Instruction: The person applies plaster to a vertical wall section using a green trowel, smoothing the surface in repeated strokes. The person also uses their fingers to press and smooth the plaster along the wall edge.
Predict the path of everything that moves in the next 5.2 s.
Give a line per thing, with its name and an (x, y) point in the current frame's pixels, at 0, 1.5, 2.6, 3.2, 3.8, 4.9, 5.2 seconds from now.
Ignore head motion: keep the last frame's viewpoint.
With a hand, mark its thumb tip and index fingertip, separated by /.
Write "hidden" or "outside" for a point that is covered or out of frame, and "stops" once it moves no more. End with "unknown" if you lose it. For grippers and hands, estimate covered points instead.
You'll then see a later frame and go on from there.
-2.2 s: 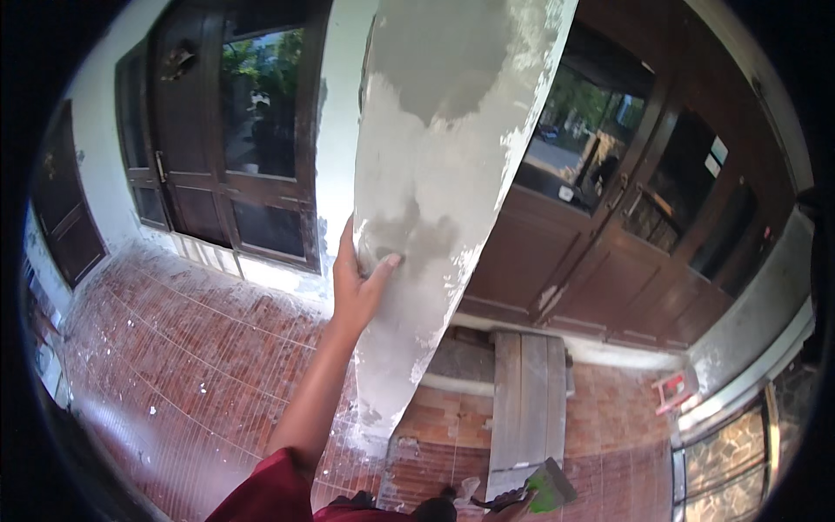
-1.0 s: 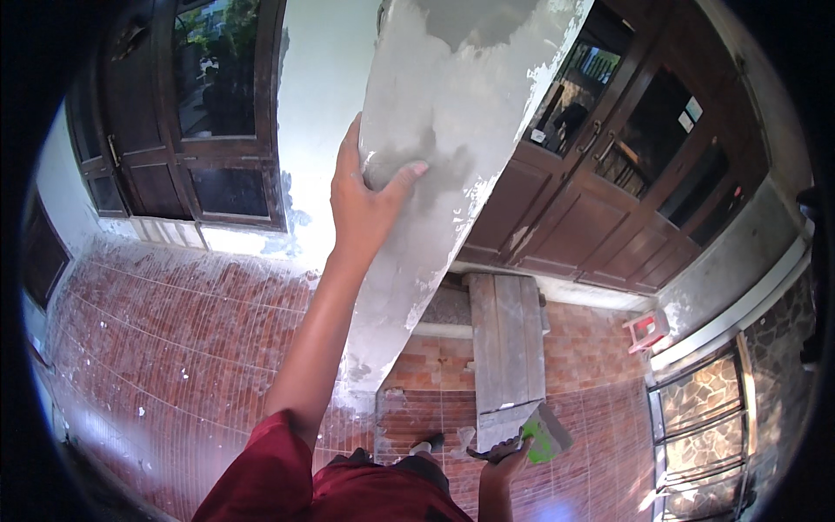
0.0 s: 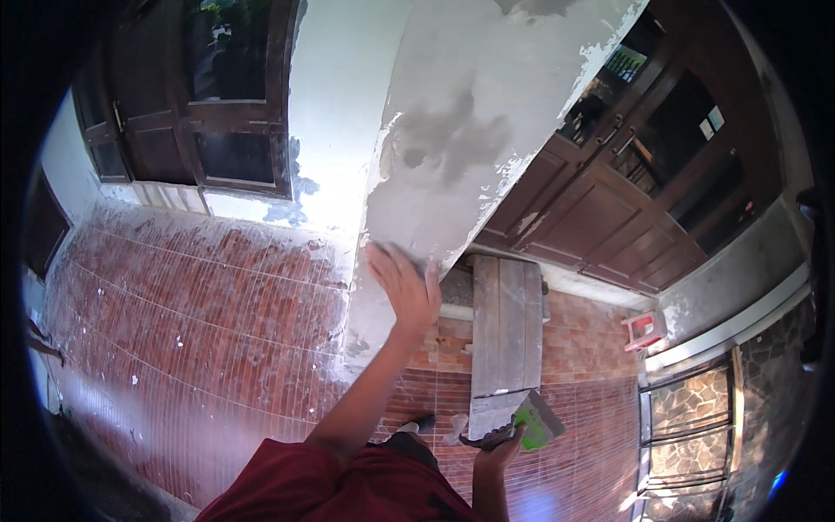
green plastering trowel: (534, 423) (567, 337) (558, 337) (561, 340) (560, 338) (560, 341) (561, 347)
left hand: (430, 269)/(379, 249) (398, 293)/(366, 292) (464, 238)/(410, 225) (463, 204)/(397, 194) (492, 159)/(431, 130) (536, 152)/(482, 105) (491, 176)/(444, 133)
right hand: (527, 425)/(515, 418) (564, 341)/(550, 335) (554, 341)/(540, 334) (556, 346)/(545, 338) (555, 343)/(542, 335) (555, 346)/(543, 338) (556, 352)/(544, 344)

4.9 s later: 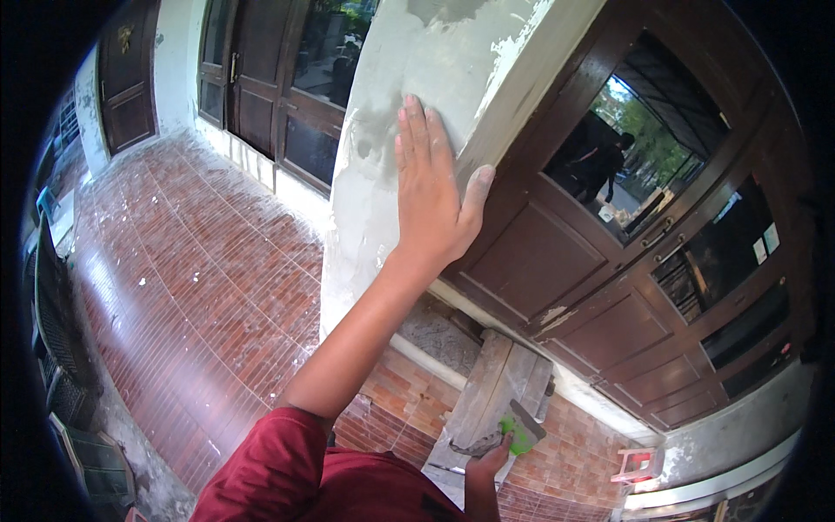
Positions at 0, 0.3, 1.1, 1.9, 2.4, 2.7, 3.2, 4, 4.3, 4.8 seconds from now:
green plastering trowel: (519, 431) (519, 438) (522, 434) (518, 434) (511, 444) (507, 436) (514, 430) (473, 471) (459, 492) (460, 480)
left hand: (483, 169)/(429, 113) (444, 191)/(401, 138) (465, 126)/(419, 70) (431, 189)/(391, 115) (416, 179)/(354, 123) (412, 182)/(394, 154) (418, 179)/(423, 166) (454, 194)/(455, 190) (441, 286)/(438, 283) (214, 211)/(225, 199)
right hand: (510, 433)/(504, 421) (510, 440)/(503, 429) (513, 435)/(505, 426) (510, 437)/(501, 424) (504, 446)/(494, 441) (501, 437)/(487, 433) (506, 434)/(494, 424) (461, 471)/(455, 465) (448, 489)/(441, 484) (452, 477)/(440, 475)

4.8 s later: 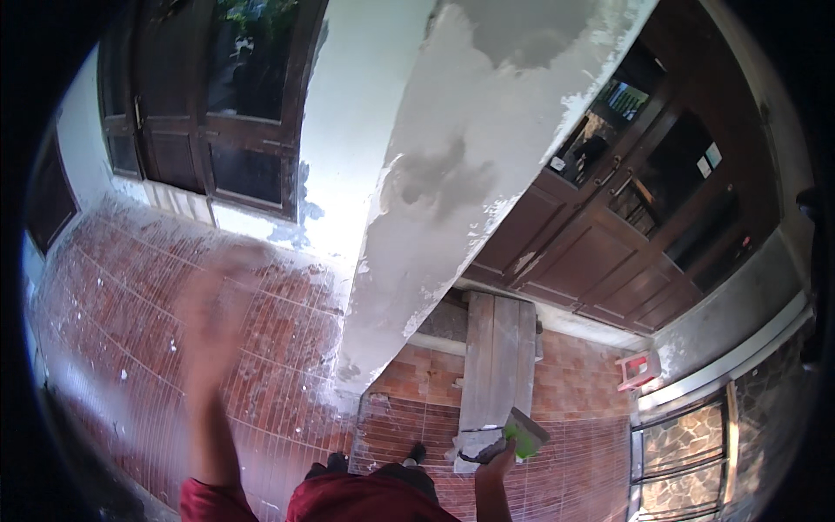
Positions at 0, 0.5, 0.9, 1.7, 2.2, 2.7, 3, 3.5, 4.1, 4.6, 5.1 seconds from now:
green plastering trowel: (523, 436) (508, 413) (506, 420) (494, 479) outside (503, 495) (484, 478) (495, 462) (496, 473) stops
right hand: (516, 436)/(504, 439) (499, 416)/(492, 411) (493, 425)/(485, 419) (481, 486)/(471, 482) outside (492, 494)/(468, 497) (473, 481)/(450, 492) (483, 464)/(462, 475) (483, 472)/(464, 479) (482, 475)/(468, 473) (479, 478)/(462, 481)

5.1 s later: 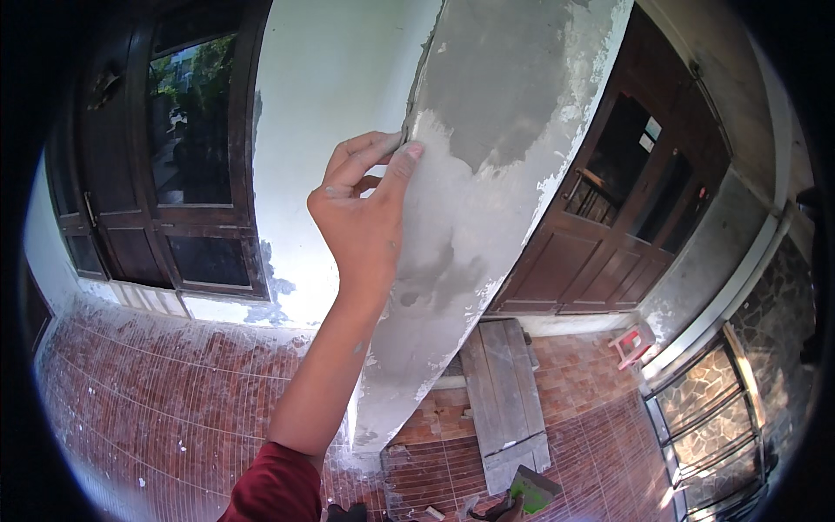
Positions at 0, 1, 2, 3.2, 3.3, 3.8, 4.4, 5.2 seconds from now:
green plastering trowel: (532, 491) (521, 491) (527, 495) (521, 493) (521, 492) (517, 489) (521, 487) (524, 463)
left hand: (413, 151)/(404, 138) (464, 286)/(455, 265) (423, 119)/(408, 110) (424, 134)/(409, 123) (440, 152)/(425, 141) (428, 164)/(401, 137) (426, 155)/(414, 121) (406, 114)/(400, 99)
right hand: (519, 496)/(505, 504) (512, 495)/(495, 512) (516, 498)/(497, 512) (510, 497)/(494, 512) (511, 497)/(494, 512) (508, 494)/(491, 511) (511, 491)/(495, 507) (511, 464)/(500, 481)

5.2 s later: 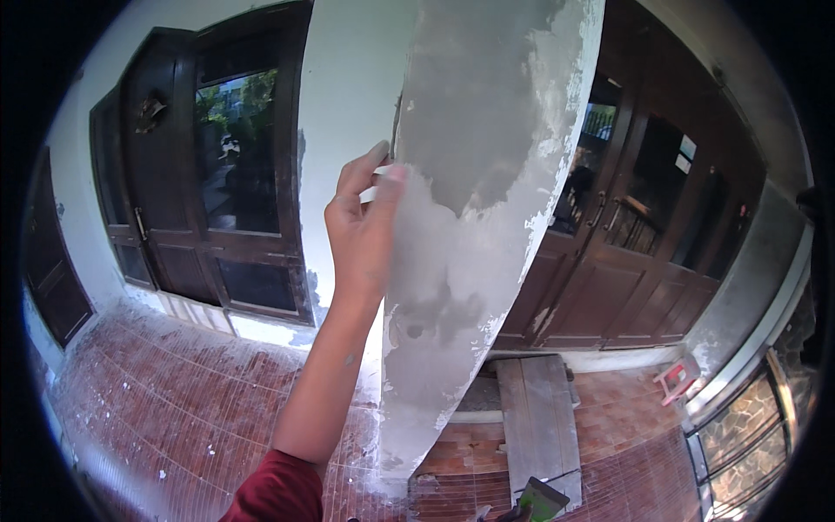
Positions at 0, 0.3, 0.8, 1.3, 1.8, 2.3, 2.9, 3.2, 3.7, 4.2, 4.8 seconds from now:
green plastering trowel: (541, 500) (530, 484) (535, 484) (551, 493) (547, 488) (547, 486) (551, 493) (554, 492) (548, 487) (550, 488) hidden
left hand: (395, 167)/(395, 152) (402, 160)/(387, 143) (376, 140)/(375, 142) (370, 159)/(373, 164) (405, 219)/(406, 216) (397, 101)/(391, 102) (386, 114)/(384, 111) (398, 175)/(407, 165) (352, 98)/(369, 106) (381, 79)/(379, 76) (369, 103)/(404, 83)

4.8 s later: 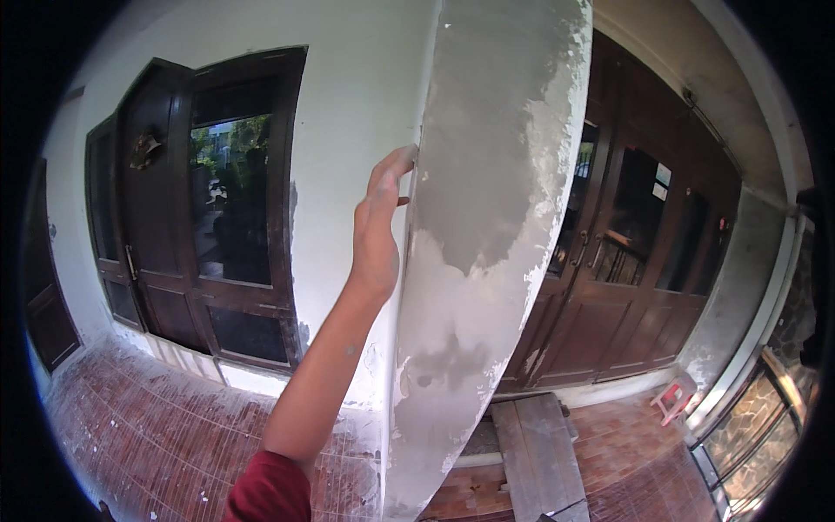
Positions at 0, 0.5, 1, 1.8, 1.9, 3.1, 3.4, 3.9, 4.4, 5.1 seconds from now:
left hand: (386, 171)/(411, 148) (389, 210)/(447, 159) (393, 189)/(426, 164) (412, 227)/(442, 184) (412, 229)/(445, 181) (401, 298)/(400, 276) (403, 240)/(402, 163) (419, 273)/(407, 164) (422, 290)/(414, 264) (396, 504)/(403, 492)

